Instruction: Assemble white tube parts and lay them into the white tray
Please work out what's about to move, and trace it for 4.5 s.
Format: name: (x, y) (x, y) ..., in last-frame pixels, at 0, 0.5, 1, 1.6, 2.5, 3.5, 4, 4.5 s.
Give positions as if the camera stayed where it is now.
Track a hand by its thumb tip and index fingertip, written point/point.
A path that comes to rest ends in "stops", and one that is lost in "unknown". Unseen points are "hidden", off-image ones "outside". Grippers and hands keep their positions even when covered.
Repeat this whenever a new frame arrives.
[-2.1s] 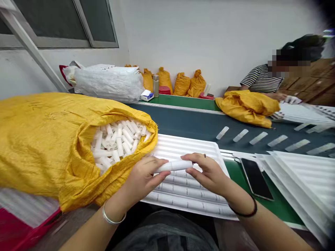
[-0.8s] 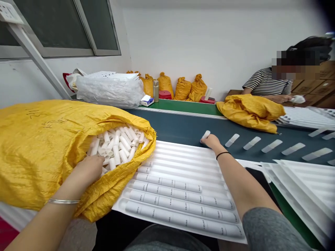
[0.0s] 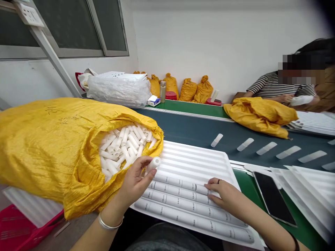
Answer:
white printed tube sleeve: (203, 189) (189, 180) (184, 187) (204, 134) (226, 150) stops
white printed tube sleeve: hidden hidden hidden (186, 185) (190, 177) (195, 139) (213, 146) (213, 146)
white printed tube sleeve: hidden hidden hidden hidden hidden (174, 182) (174, 182) (179, 171)
white plastic inner tube: (153, 165) (170, 183) (173, 186) hidden hidden hidden hidden hidden
white plastic inner tube: hidden hidden hidden (125, 152) (173, 179) hidden hidden hidden
white plastic inner tube: hidden hidden hidden hidden hidden hidden (131, 146) (147, 161)
left hand: (153, 171)/(152, 160) (173, 190)/(178, 177) (170, 192)/(179, 179) (129, 156)/(127, 156) (171, 185)/(175, 173) (135, 159)/(136, 153) (132, 151)/(128, 142) (153, 167)/(148, 154)
right hand: (211, 192)/(206, 191) (202, 185)/(192, 176) (188, 182)/(181, 181) (198, 138)/(199, 138) (196, 181)/(192, 172) (192, 142)/(193, 140) unknown

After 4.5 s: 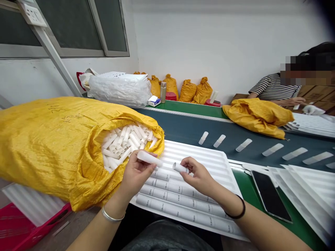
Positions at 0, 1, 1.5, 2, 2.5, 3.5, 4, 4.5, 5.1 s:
white printed tube sleeve: (181, 168) (168, 193) (192, 137) (206, 140) stops
white printed tube sleeve: hidden hidden (162, 176) (162, 176) (169, 163) (166, 177) (178, 147) (183, 144) (193, 137)
white plastic inner tube: (149, 158) (160, 178) hidden hidden hidden hidden hidden hidden hidden
white plastic inner tube: hidden hidden hidden (121, 151) (151, 163) (157, 176) hidden hidden hidden
left hand: (155, 163)/(150, 152) (164, 186)/(168, 172) (120, 158)/(125, 153) (123, 154)/(123, 149) (146, 170)/(151, 159) (156, 183)/(161, 169) (141, 166)/(138, 150) (115, 159)/(116, 160) (135, 163)/(139, 154)
right hand: (181, 174)/(179, 168) (182, 181)/(177, 170) (189, 141)/(189, 139) (186, 147)/(190, 152) (170, 168)/(168, 162) (177, 175)/(172, 167) (180, 151)/(179, 148) unknown

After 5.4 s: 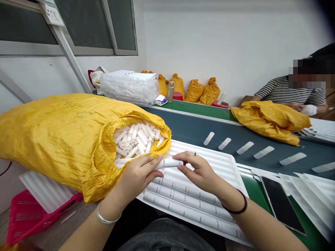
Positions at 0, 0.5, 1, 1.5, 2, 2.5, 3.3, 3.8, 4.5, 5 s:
white printed tube sleeve: (174, 162) (174, 164) (169, 159) (181, 143) (204, 136) (211, 138) stops
white printed tube sleeve: hidden hidden hidden hidden hidden (160, 161) (174, 159) (163, 168) (198, 136) (220, 140)
white plastic inner tube: hidden hidden hidden hidden hidden (137, 149) (158, 164) (158, 169) hidden hidden
left hand: (161, 173)/(164, 157) (163, 170)/(166, 155) (164, 170)/(169, 158) (155, 167)/(155, 150) (128, 145)/(131, 137) (135, 151)/(140, 146) (156, 168)/(154, 161) (159, 175)/(163, 163) (123, 152)/(127, 150) (136, 151)/(139, 145)
right hand: (179, 166)/(173, 158) (184, 169)/(179, 159) (178, 164)/(173, 160) (186, 148)/(185, 146) (202, 141)/(206, 143) (161, 168)/(158, 168) (185, 162)/(179, 155) (179, 171)/(174, 163) (196, 141)/(199, 141) (165, 165)/(167, 169)

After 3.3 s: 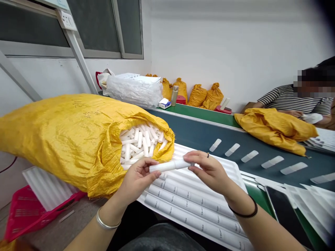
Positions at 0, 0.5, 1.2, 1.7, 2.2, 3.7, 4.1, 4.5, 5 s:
white printed tube sleeve: (183, 164) (174, 172) (202, 141) (230, 147) stops
white printed tube sleeve: hidden hidden hidden (166, 169) (163, 186) (199, 139) (204, 141) (209, 144) (209, 144)
white printed tube sleeve: hidden hidden hidden hidden hidden hidden (181, 193) (183, 193) (185, 169)
white plastic inner tube: hidden hidden hidden (140, 153) (141, 167) hidden hidden hidden hidden
white plastic inner tube: hidden hidden hidden hidden hidden hidden hidden (154, 152) (168, 169)
left hand: (160, 172)/(158, 164) (163, 179)/(168, 167) (126, 153)/(131, 151) (140, 153)/(143, 147) (140, 167)/(130, 150) (140, 145)/(140, 138) (133, 147)/(133, 147) (156, 155)/(158, 149) (165, 175)/(170, 163)
right hand: (190, 166)/(184, 159) (183, 176)/(178, 167) (199, 145)/(202, 146) (168, 168)/(169, 173) (170, 174)/(167, 167) (194, 142)/(193, 140) (200, 145)/(203, 146) (190, 199)/(190, 201) (191, 174)/(186, 164)

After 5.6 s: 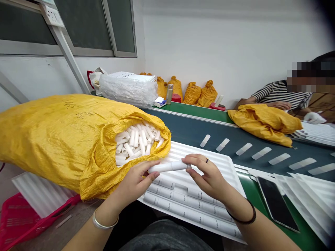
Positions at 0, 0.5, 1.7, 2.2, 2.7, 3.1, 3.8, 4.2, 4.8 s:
white printed tube sleeve: (181, 165) (182, 167) (193, 136) (209, 137) stops
white printed tube sleeve: (167, 184) (167, 184) (167, 184) (169, 181) (174, 164) (176, 165) (186, 138) (190, 137) (196, 138)
white printed tube sleeve: hidden hidden hidden hidden hidden hidden (155, 180) (155, 180) (163, 167)
white plastic inner tube: hidden hidden hidden (143, 156) (154, 166) (158, 169) hidden hidden hidden
left hand: (158, 173)/(161, 162) (155, 175)/(162, 163) (131, 151)/(135, 150) (140, 155)/(139, 147) (155, 170)/(151, 162) (155, 176)/(161, 165) (131, 149)/(133, 141) (130, 150)/(132, 147) (138, 149)/(133, 144)
right hand: (189, 169)/(182, 161) (188, 169)/(183, 161) (191, 140)/(195, 141) (169, 187)/(167, 186) (183, 169)/(170, 161) (181, 167)/(176, 161) (183, 141)/(182, 139) (189, 142)/(192, 143) (162, 174)/(162, 169)

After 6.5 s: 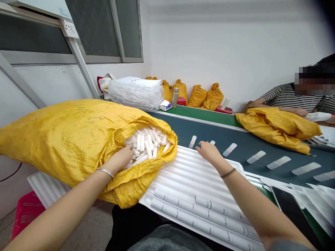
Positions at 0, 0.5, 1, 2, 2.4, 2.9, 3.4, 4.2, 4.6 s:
white printed tube sleeve: (203, 202) (202, 191) (184, 183) (189, 176) (189, 179) (187, 183) (197, 141) (208, 143) (208, 143)
white printed tube sleeve: hidden hidden hidden hidden hidden hidden (216, 208) (210, 186) (199, 179)
white plastic inner tube: hidden (151, 152) (174, 184) (172, 178) (175, 181) (174, 187) hidden hidden hidden
white plastic inner tube: hidden hidden hidden hidden hidden hidden (139, 150) (178, 169) (184, 181)
right hand: (195, 149)/(197, 150) (201, 194)/(198, 189) (195, 188)/(184, 181) (196, 180)/(189, 171) (195, 180)/(188, 173) (189, 185)/(182, 178) (194, 143)/(196, 143) (214, 190)/(207, 179) (210, 183)/(201, 172)

